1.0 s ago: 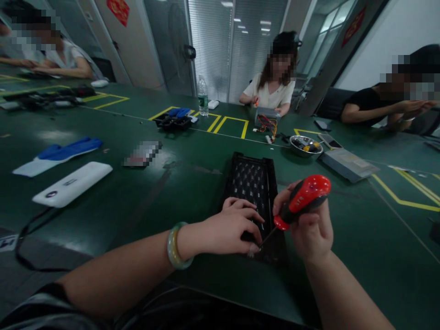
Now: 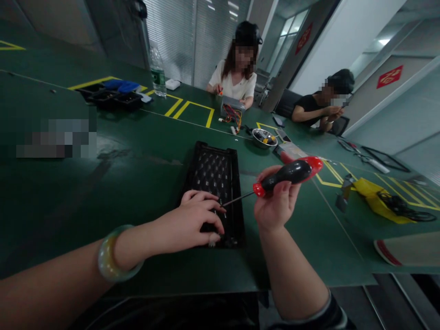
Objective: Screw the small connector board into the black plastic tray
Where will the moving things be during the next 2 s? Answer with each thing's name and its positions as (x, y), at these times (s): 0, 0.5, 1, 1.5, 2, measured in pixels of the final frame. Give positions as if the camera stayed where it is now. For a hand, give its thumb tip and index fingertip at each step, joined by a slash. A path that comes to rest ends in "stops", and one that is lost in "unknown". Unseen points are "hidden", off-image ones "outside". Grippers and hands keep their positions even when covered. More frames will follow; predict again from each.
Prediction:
red and black screwdriver: (282, 178) (223, 188) (216, 199) (218, 194) (218, 194)
black plastic tray: (212, 188) (212, 188) (212, 188) (209, 192) (246, 199)
left hand: (219, 238)/(221, 237) (210, 188)/(207, 196) (188, 180)/(193, 162) (189, 180)/(190, 167) (191, 165)/(194, 173)
right hand: (281, 180)/(281, 160) (228, 187)/(215, 181) (226, 195)/(207, 189) (232, 196)/(237, 195) (265, 197)/(268, 200)

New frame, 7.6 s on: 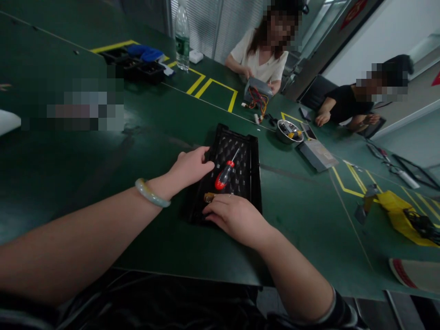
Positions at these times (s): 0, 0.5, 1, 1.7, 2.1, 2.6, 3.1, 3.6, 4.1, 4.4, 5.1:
small yellow connector board: (212, 197) (218, 200) (213, 201) (218, 221) (217, 221) (217, 221) stops
right hand: (207, 218)/(204, 215) (234, 191)/(231, 183) (220, 199)/(219, 197) (229, 218)/(229, 220) (228, 219)/(226, 221) (230, 218)/(227, 221) (226, 219)/(226, 221) stops

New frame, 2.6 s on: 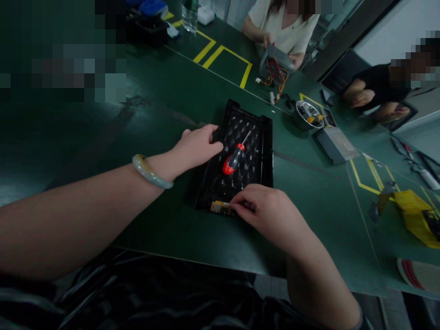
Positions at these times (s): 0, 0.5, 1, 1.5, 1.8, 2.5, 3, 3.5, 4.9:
red and black screwdriver: (235, 158) (235, 158) (235, 158) (235, 158) (235, 158) (235, 158) (235, 158) (234, 165) (320, 170)
left hand: (220, 144)/(219, 131) (220, 143)/(218, 128) (219, 143)/(218, 129) (219, 143)/(218, 129) (219, 143)/(219, 129) (219, 143)/(217, 128) (218, 147)/(219, 133) (220, 148)/(216, 132) (235, 146)/(233, 140)
right hand: (236, 205)/(233, 208) (232, 206)/(232, 208) (229, 207)/(228, 207) (232, 205)/(232, 206) (230, 205)/(231, 207) (228, 206)/(230, 207) (228, 209)/(227, 210) (245, 170)/(226, 156) (349, 161)/(330, 155)

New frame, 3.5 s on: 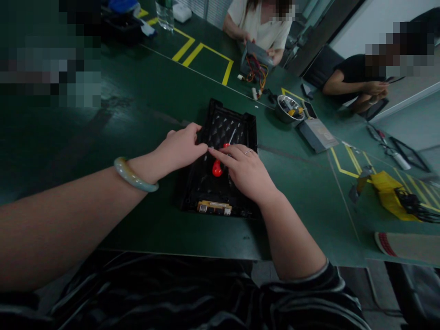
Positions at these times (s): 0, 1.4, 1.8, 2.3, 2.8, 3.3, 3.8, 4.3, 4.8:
red and black screwdriver: (221, 159) (295, 156) (292, 155) (288, 153) (284, 154) (282, 154) (283, 154) (277, 156) (257, 163)
left hand: (205, 144)/(201, 129) (217, 141)/(216, 135) (226, 192)/(224, 181) (212, 184)/(208, 185) (203, 193)/(197, 196) (203, 192)/(195, 196) (200, 193)/(194, 193) (202, 191)/(192, 193) (210, 172)/(208, 176)
right hand: (231, 164)/(211, 152) (315, 144)/(302, 141) (316, 140)/(300, 145) (306, 143)/(295, 145) (298, 147)/(289, 146) (295, 146)/(287, 147) (296, 146)/(286, 148) (289, 149)/(281, 150) (261, 161)/(262, 156)

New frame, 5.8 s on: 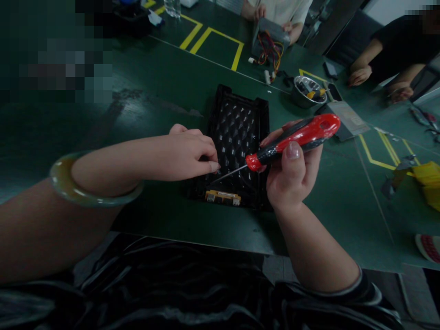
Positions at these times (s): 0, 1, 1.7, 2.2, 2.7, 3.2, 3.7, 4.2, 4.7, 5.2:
red and black screwdriver: (282, 148) (286, 153) (289, 154) (289, 155) (285, 151) (283, 145) (315, 124) (293, 128) (307, 125) (316, 127)
left hand: (218, 167)/(211, 169) (211, 176)/(205, 180) (208, 182)/(202, 185) (208, 181)/(203, 186) (208, 181)/(206, 183) (210, 181)/(205, 184) (209, 181)/(203, 184) (220, 171)/(211, 174) (225, 178)/(222, 177) (229, 180)/(224, 180)
right hand: (289, 147)/(289, 132) (290, 159)/(292, 134) (290, 163)/(292, 135) (275, 187)/(285, 130) (264, 180)/(271, 136) (231, 189)/(247, 138) (282, 157)/(313, 96) (273, 145)/(293, 101) (294, 132)/(313, 97) (305, 136)/(317, 100)

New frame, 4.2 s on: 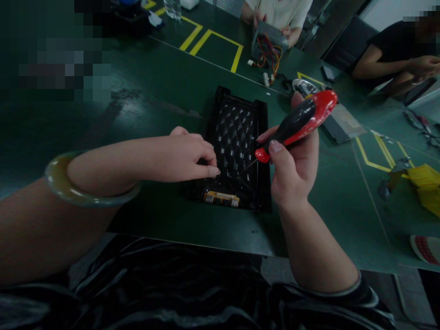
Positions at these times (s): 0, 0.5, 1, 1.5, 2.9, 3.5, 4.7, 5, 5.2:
red and black screwdriver: (291, 130) (305, 128) (314, 129) (309, 130) (302, 131) (307, 132) (310, 135) (318, 142) (321, 144)
left hand: (218, 172)/(209, 174) (224, 179)/(221, 178) (228, 181)/(222, 181) (230, 184)/(224, 185) (236, 190)/(228, 190) (236, 191)/(229, 189) (237, 187)/(232, 183) stops
right hand: (272, 147)/(291, 104) (292, 135)/(311, 100) (303, 138)/(315, 103) (300, 140)/(302, 111) (290, 140)/(301, 114) (289, 145)/(305, 113) (280, 170)/(285, 121) (300, 164)/(290, 134) (299, 172)/(288, 143)

